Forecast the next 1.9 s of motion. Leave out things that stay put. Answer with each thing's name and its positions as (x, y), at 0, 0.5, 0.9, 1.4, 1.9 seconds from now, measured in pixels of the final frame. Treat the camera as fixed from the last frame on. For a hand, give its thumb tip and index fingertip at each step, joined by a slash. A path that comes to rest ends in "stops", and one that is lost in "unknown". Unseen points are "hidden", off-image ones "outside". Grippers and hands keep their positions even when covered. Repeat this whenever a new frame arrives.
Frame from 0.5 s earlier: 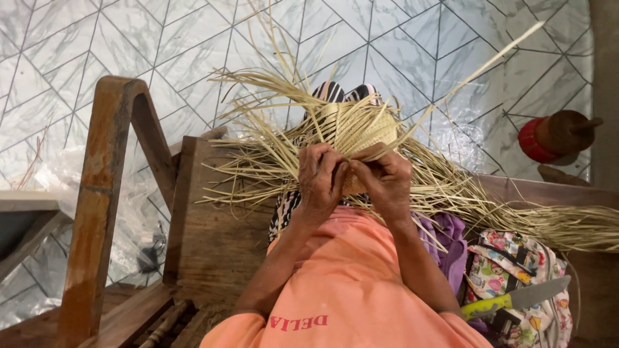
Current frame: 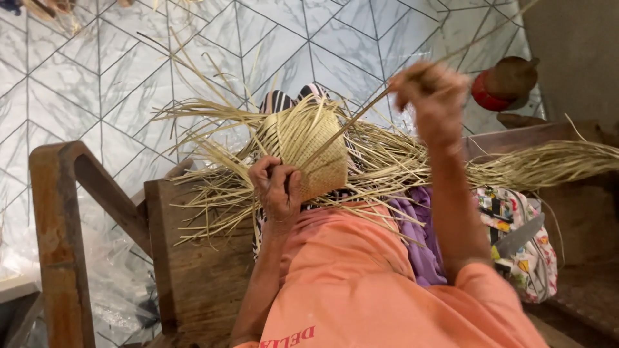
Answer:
partly woven straw basket: (306, 150) (299, 155) (293, 155) stops
long straw strip: (411, 77) (326, 46) stops
knife with yellow-green handle: (505, 246) (505, 246) (483, 251) (489, 238) hidden
left hand: (296, 171)/(295, 172) (289, 176)/(288, 175) (284, 175)/(283, 173) (279, 177)/(282, 174) (282, 176)/(283, 181)
right hand: (392, 78)/(393, 89) (536, 177)/(550, 188) (512, 225)/(525, 232) (535, 214)/(536, 212) (336, 175)/(333, 183)

